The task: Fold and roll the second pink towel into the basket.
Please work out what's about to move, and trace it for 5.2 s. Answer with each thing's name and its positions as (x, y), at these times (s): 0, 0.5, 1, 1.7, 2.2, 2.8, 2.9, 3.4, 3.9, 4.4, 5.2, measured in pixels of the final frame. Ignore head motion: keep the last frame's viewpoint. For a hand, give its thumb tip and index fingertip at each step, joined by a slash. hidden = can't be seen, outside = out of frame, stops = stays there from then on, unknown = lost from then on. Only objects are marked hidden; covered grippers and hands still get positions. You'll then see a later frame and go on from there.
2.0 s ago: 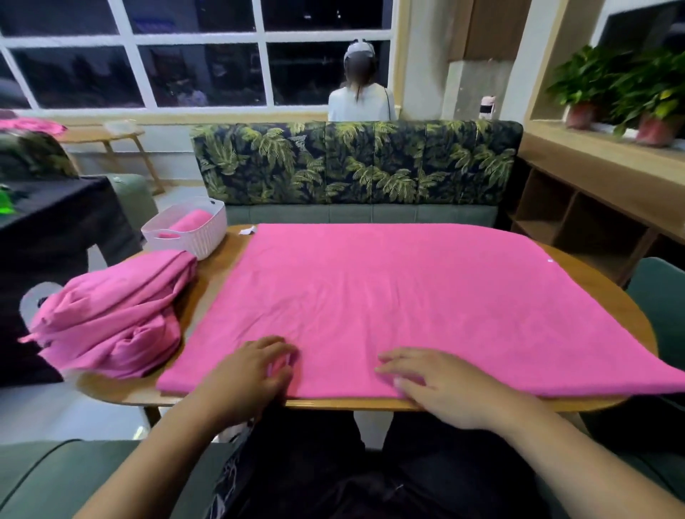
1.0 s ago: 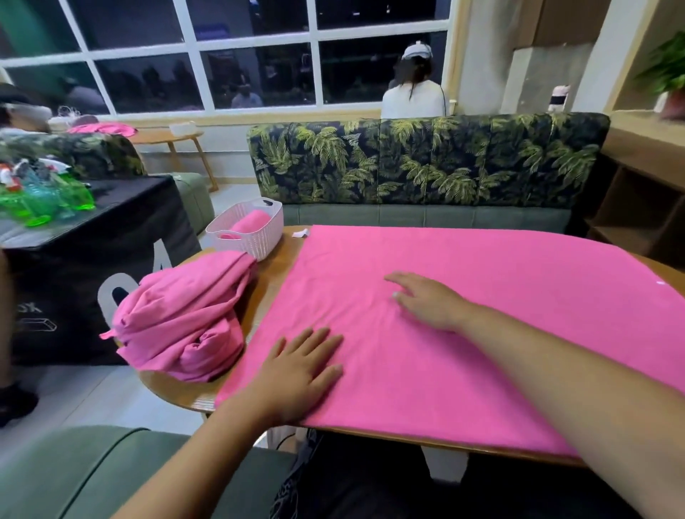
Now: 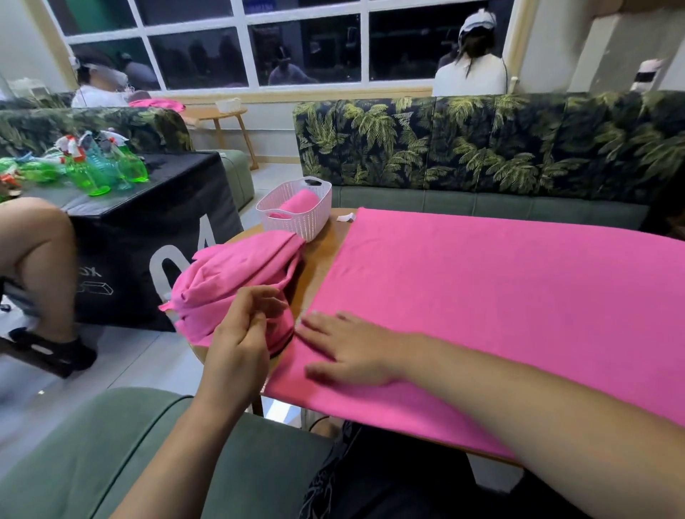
pink towel: (514, 305) (514, 305) (514, 305) (514, 305) (514, 305) (514, 305) (538, 323) (554, 319) (536, 318) (498, 304) (538, 340)
left hand: (260, 316)/(284, 299) (364, 324)/(392, 306) (630, 362)/(625, 342) (585, 343)/(562, 333) (578, 400)/(562, 358) (590, 487)/(584, 424) (530, 457)/(548, 427) (372, 372)/(375, 383) (368, 276)/(360, 285) (393, 217)/(391, 214) (514, 299)/(502, 267)
right hand: (310, 360)/(301, 317) (427, 407)/(400, 365) (656, 450)/(660, 395) outside outside outside/(681, 439) outside outside outside outside/(681, 227) (583, 290)/(572, 265)

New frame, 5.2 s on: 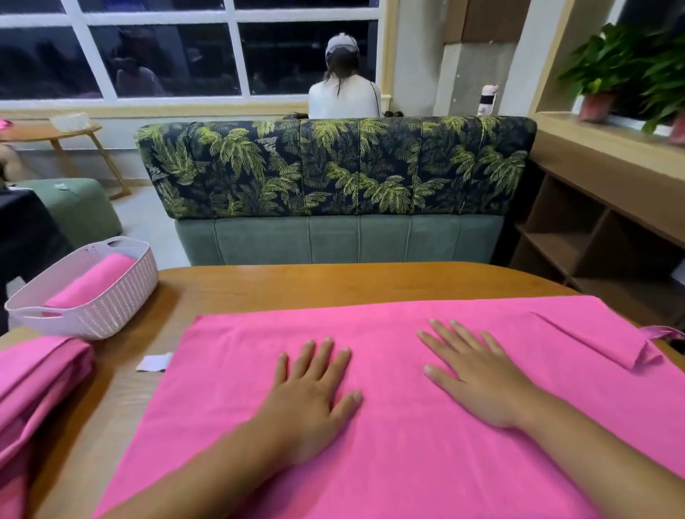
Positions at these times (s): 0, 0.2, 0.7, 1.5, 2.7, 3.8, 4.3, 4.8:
pink towel: (407, 407) (411, 423) (410, 419) (390, 403) (401, 390) (413, 380) (411, 389) (411, 389)
left hand: (359, 393)/(349, 345) (342, 386)/(345, 348) (218, 344)/(228, 337) (203, 320)/(204, 323) (205, 318)/(207, 304) (308, 394)/(303, 357) (212, 455)/(209, 393) (259, 436)/(255, 387)
right hand: (430, 367)/(421, 329) (444, 381)/(433, 340) (443, 338)/(429, 326) (462, 299)/(460, 301) (383, 350)/(387, 312) (327, 403)/(338, 357) (313, 419)/(331, 363) (323, 459)/(326, 405)

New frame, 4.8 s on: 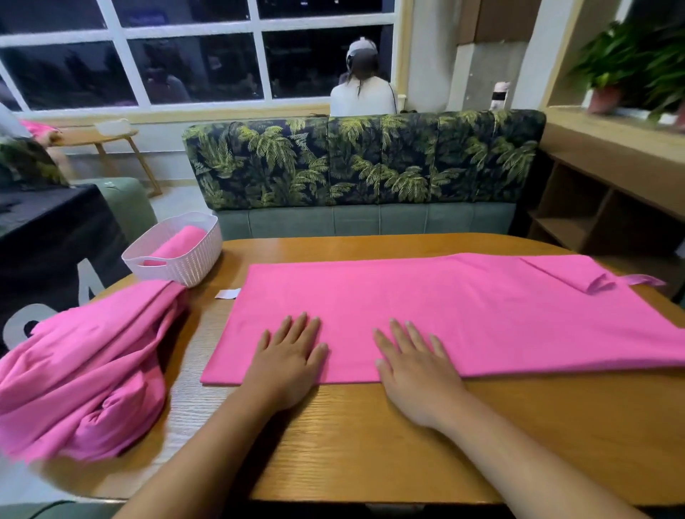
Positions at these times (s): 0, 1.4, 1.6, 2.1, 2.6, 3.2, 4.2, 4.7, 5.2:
pink towel: (439, 316) (412, 327) (409, 323) (409, 320) (405, 328) (388, 326) stops
left hand: (326, 343)/(317, 314) (432, 314)/(420, 316) (434, 276)/(432, 275) (446, 255)/(442, 264) (445, 262)/(442, 264) (420, 231)/(430, 236) (338, 287)/(342, 282) (337, 296)/(343, 288) (417, 320)/(406, 301)
right hand: (375, 356)/(373, 324) (583, 319)/(569, 307) (565, 305)/(575, 304) (575, 256)/(572, 260) (568, 259)/(564, 261) (431, 286)/(438, 264) (382, 317)/(380, 293) (526, 290)/(534, 277) (558, 361)/(562, 325)

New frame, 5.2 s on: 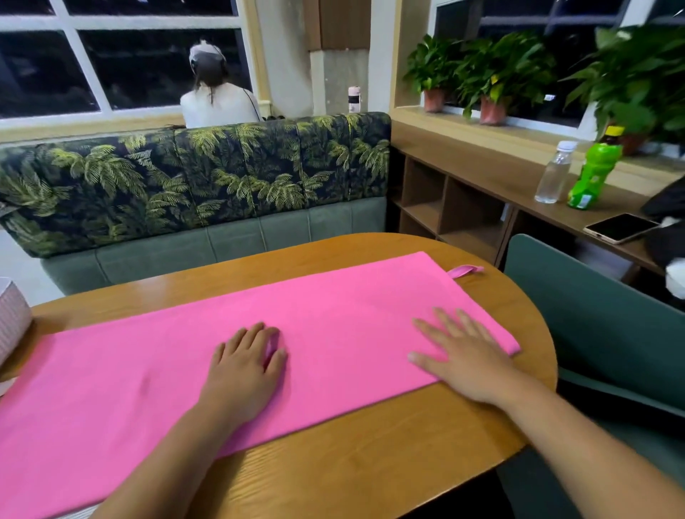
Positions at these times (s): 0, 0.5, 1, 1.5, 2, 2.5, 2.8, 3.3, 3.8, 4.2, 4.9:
pink towel: (262, 358) (262, 358) (273, 349) (275, 344) (280, 351) (290, 359) (286, 362) (274, 317) (281, 312) (278, 308) (271, 305)
left hand: (281, 350)/(275, 328) (297, 397)/(301, 390) (296, 422)/(293, 419) (263, 431)/(269, 422) (143, 492)/(156, 472) outside/(129, 504) (115, 514)/(123, 498) (103, 333)/(103, 328) (135, 310)/(129, 324) (86, 329)/(83, 339) (254, 338)/(246, 303)
right hand: (414, 353)/(416, 315) (441, 366)/(411, 359) (340, 424)/(332, 406) (379, 395)/(355, 393) (416, 390)/(401, 390) (432, 383)/(432, 392) (429, 379)/(429, 387) (388, 258)/(379, 264) (357, 270)/(359, 272) (362, 262)/(358, 268) (267, 326)/(276, 287)

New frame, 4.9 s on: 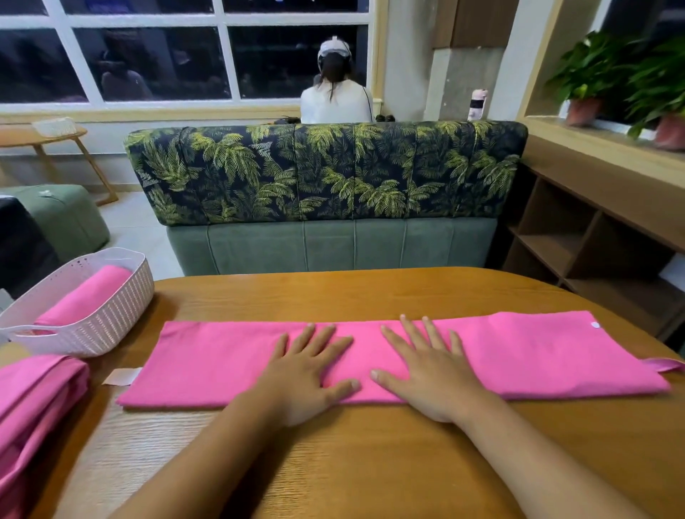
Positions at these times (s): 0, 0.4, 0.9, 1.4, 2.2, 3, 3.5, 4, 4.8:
pink towel: (391, 358) (391, 358) (391, 358) (398, 357) (375, 382) (356, 322) (355, 318) (355, 335) (350, 396)
left hand: (357, 382)/(350, 333) (239, 361)/(234, 321) (377, 362)/(383, 333) (396, 392)/(392, 335) (384, 403)/(373, 346) (385, 320)/(381, 293) (374, 255)/(368, 253) (377, 275)/(377, 261) (366, 408)/(357, 365)
right hand: (374, 372)/(385, 322) (371, 374)/(383, 323) (376, 371)/(386, 323) (545, 355)/(545, 319) (414, 356)/(439, 323) (409, 270)/(407, 263) (407, 271)/(402, 266) (404, 274)/(400, 268) (380, 432)/(373, 378)

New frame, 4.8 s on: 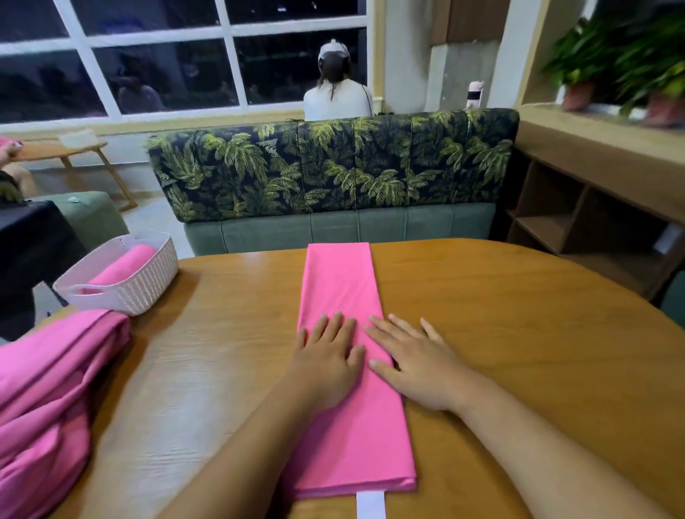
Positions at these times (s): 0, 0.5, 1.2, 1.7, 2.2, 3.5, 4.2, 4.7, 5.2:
pink towel: (345, 332) (338, 371) (339, 384) (346, 388) (349, 379) (347, 365) stops
left hand: (359, 343)/(352, 313) outside/(349, 462) (341, 505)/(332, 501) outside/(349, 504) (320, 482)/(306, 475) (313, 448)/(313, 447) (326, 466)/(330, 444) (323, 435)/(320, 447) (327, 481)/(337, 460)
right hand: (371, 360)/(366, 322) (391, 469)/(375, 419) outside/(380, 477) (405, 503)/(401, 492) (401, 473)/(411, 480) (394, 440)/(399, 452) (390, 460)/(384, 437) (394, 440)/(409, 456) (396, 448)/(386, 438)

